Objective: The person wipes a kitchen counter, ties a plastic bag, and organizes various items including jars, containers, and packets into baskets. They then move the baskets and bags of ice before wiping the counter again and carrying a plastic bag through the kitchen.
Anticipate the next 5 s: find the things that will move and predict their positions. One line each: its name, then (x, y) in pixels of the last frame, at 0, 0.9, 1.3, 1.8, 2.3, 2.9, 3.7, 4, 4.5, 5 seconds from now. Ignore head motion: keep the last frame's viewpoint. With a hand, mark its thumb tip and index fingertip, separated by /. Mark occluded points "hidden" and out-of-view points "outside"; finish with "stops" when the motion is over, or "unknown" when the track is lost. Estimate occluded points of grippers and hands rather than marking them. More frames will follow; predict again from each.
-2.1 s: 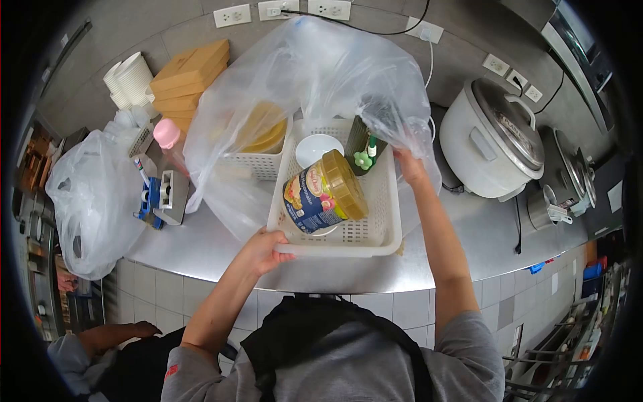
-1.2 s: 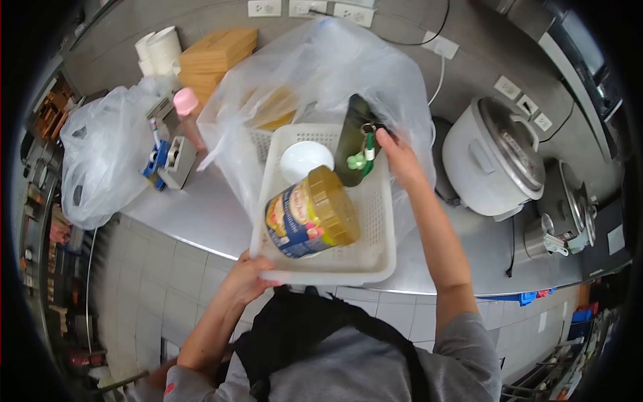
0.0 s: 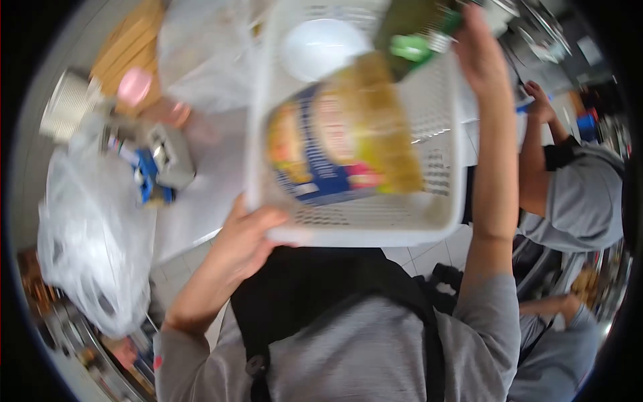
shallow white basket with jar, bowl and tumbler: (357, 121) (403, 238) (316, 175) (334, 167) (399, 141) (424, 151) (404, 142) (384, 125) (383, 117) (388, 135)
large clear plastic bag: (206, 55) (206, 55) (206, 55) (206, 55) (206, 55) (206, 55) outside outside outside (280, 9)
tan cloth rag: hidden hidden (434, 80) (460, 72) (472, 71) (472, 71) (472, 71) (472, 71) hidden hidden
left hand: (283, 212)/(285, 187) (338, 270)/(349, 241) (250, 231)/(258, 206) (275, 239)/(278, 217) (333, 190)/(334, 175) (330, 73)/(358, 40) (324, 11)/(319, 6) (352, 29)/(353, 21) (257, 41)/(272, 44) (246, 54)/(232, 30)
right hand: (474, 12)/(453, 1) (501, 160)/(499, 142) (423, 98)/(413, 84) (433, 76)/(440, 63) (432, 178)/(430, 157) (446, 196)/(447, 175) (422, 188)/(428, 171) (417, 174)/(419, 156) (420, 165)/(425, 141) (469, 125)/(490, 107)

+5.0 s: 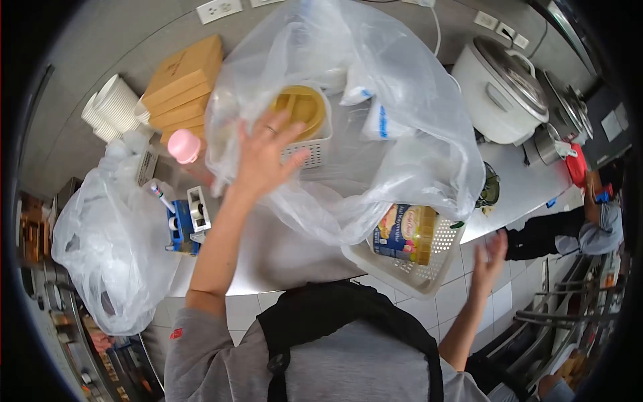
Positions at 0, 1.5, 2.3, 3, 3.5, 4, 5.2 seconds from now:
white basket with gold-lidded tub and sachets: (297, 131) (295, 132) (327, 149) (235, 298) (227, 267) (241, 254) (225, 178)
white basket with white roll and supplies: hidden hidden (280, 116) (280, 116) (280, 116) (286, 108) (276, 227)
large clear plastic bag: (347, 126) (336, 86) (303, 94) (318, 111) stops
left hand: (306, 158)/(297, 127) (250, 149)/(251, 139) (183, 104)/(181, 94) (163, 324)/(153, 300) (223, 337)/(179, 304) (236, 325)/(215, 304) (211, 222)/(195, 210)
right hand: (480, 246)/(502, 232) (394, 141)/(388, 131) (450, 198)/(434, 178) (316, 257)/(294, 246) (288, 127)/(288, 121) (287, 86)/(306, 79) (369, 290)/(418, 298)

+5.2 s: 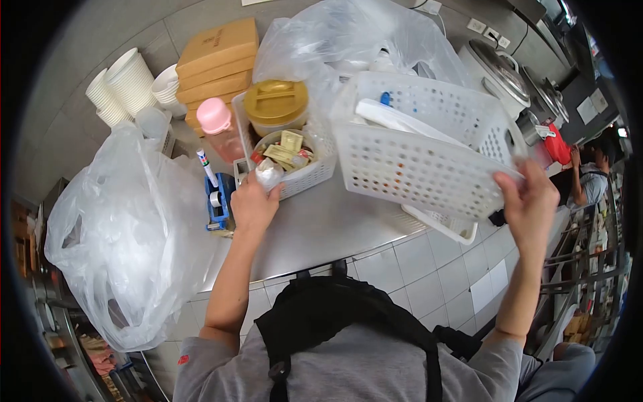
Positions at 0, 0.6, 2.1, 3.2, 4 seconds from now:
white basket with gold-lidded tub and sachets: (284, 146) (277, 140) (273, 136) (273, 136) (274, 128)
white basket with white roll and supplies: (427, 146) (371, 116) (358, 108) (352, 90) (345, 80)
large clear plastic bag: (357, 50) (357, 50) (379, 45) (387, 44) (400, 57)
left hand: (279, 186)/(258, 175) (277, 189)/(253, 170) (373, 159)/(360, 162) (359, 132)/(353, 137) (343, 153)/(334, 134)
right hand: (498, 173)/(520, 172) (369, 150)/(389, 149) (406, 60)/(403, 51) (348, 64)/(349, 62) (372, 97)/(365, 85)

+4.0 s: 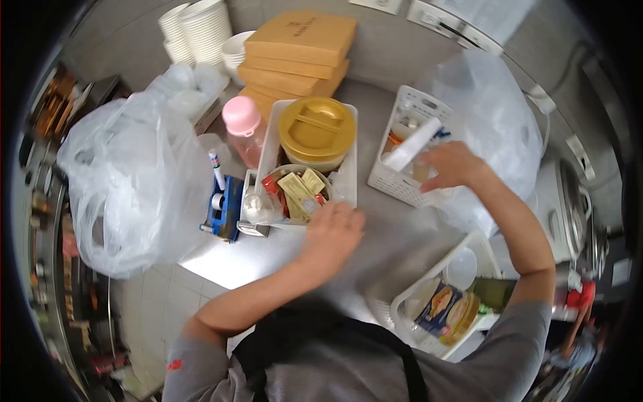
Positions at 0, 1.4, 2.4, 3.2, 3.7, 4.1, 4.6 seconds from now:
shallow white basket with jar, bowl and tumbler: (447, 296) (447, 296) (421, 299) (370, 267) stops
white basket with gold-lidded tub and sachets: (306, 166) (366, 131) (371, 128) stops
white basket with white roll and supplies: (414, 146) (435, 179) stops
left hand: (357, 237)/(359, 215) (396, 178)/(398, 172) (362, 282)/(350, 262) (283, 195)/(291, 176) (400, 336)/(394, 309) (517, 264)/(518, 247) (504, 222)/(502, 196)
right hand: (428, 186)/(430, 166) (458, 385)/(483, 371) (386, 355)/(420, 345) (435, 351)/(442, 341) (523, 310)/(525, 305) (529, 278)/(527, 278) (527, 235)/(538, 222)

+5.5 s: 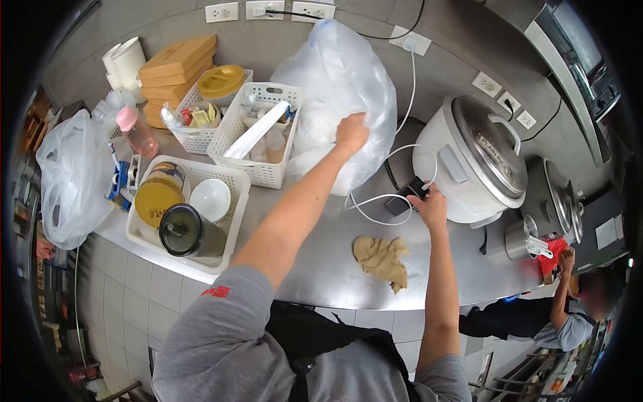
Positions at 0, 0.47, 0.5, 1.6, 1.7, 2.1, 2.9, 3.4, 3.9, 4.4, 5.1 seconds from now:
white basket with white roll and supplies: (257, 134) (257, 134) (257, 134) (258, 129) (257, 127) (263, 116) (247, 111) stops
large clear plastic bag: (340, 106) (344, 107) (344, 107) (349, 110) (349, 116) (350, 144) (338, 141) (335, 130) (321, 111) (304, 111) (320, 124)
white plastic pack with blue print: hidden hidden hidden hidden hidden hidden hidden (333, 77) (335, 88) (337, 97) (348, 92)
left hand: (362, 126)/(364, 114) (345, 142)/(327, 110) (334, 143)/(312, 109) (292, 152)/(285, 128) (292, 150)/(284, 127) (292, 134)/(289, 117) (287, 43)/(289, 37) (300, 75)/(296, 82) (371, 161)/(386, 141) (276, 27)/outside (287, 51)/(291, 37)
right hand: (409, 199)/(425, 186) (437, 181)/(460, 172) (439, 176)/(462, 166) (331, 151)/(331, 146) (325, 158)/(325, 153) (311, 196)/(312, 194) (353, 107)/(345, 65) (378, 53)/(384, 51) (367, 40)/(361, 1) (354, 82)/(367, 70) (352, 70)/(360, 67)

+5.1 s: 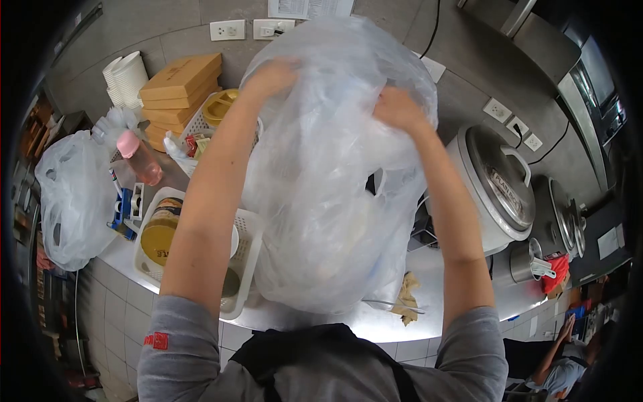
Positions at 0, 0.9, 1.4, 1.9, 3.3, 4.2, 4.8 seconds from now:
white basket with gold-lidded tub and sachets: (201, 136) (201, 136) (201, 136) (201, 136) (250, 139) (257, 136) (257, 136)
large clear plastic bag: (337, 166) (341, 180) (284, 222) (345, 248) (314, 188) (314, 188) (370, 223)
white plastic pack with blue print: (367, 131) (366, 101) (375, 182) (398, 107) (199, 35) (184, 102) (197, 87)
left hand: (300, 81)/(304, 63) (325, 79)/(320, 54) (356, 31)/(381, 33) (368, 153)/(363, 139) (221, 127)/(231, 122) (191, 130)/(203, 131) (220, 62)/(230, 54)
right hand: (371, 106)/(379, 101) (399, 41)/(396, 27) (433, 81)/(418, 61) outside outside (200, 67)/(214, 57) (413, 248)/(421, 254)

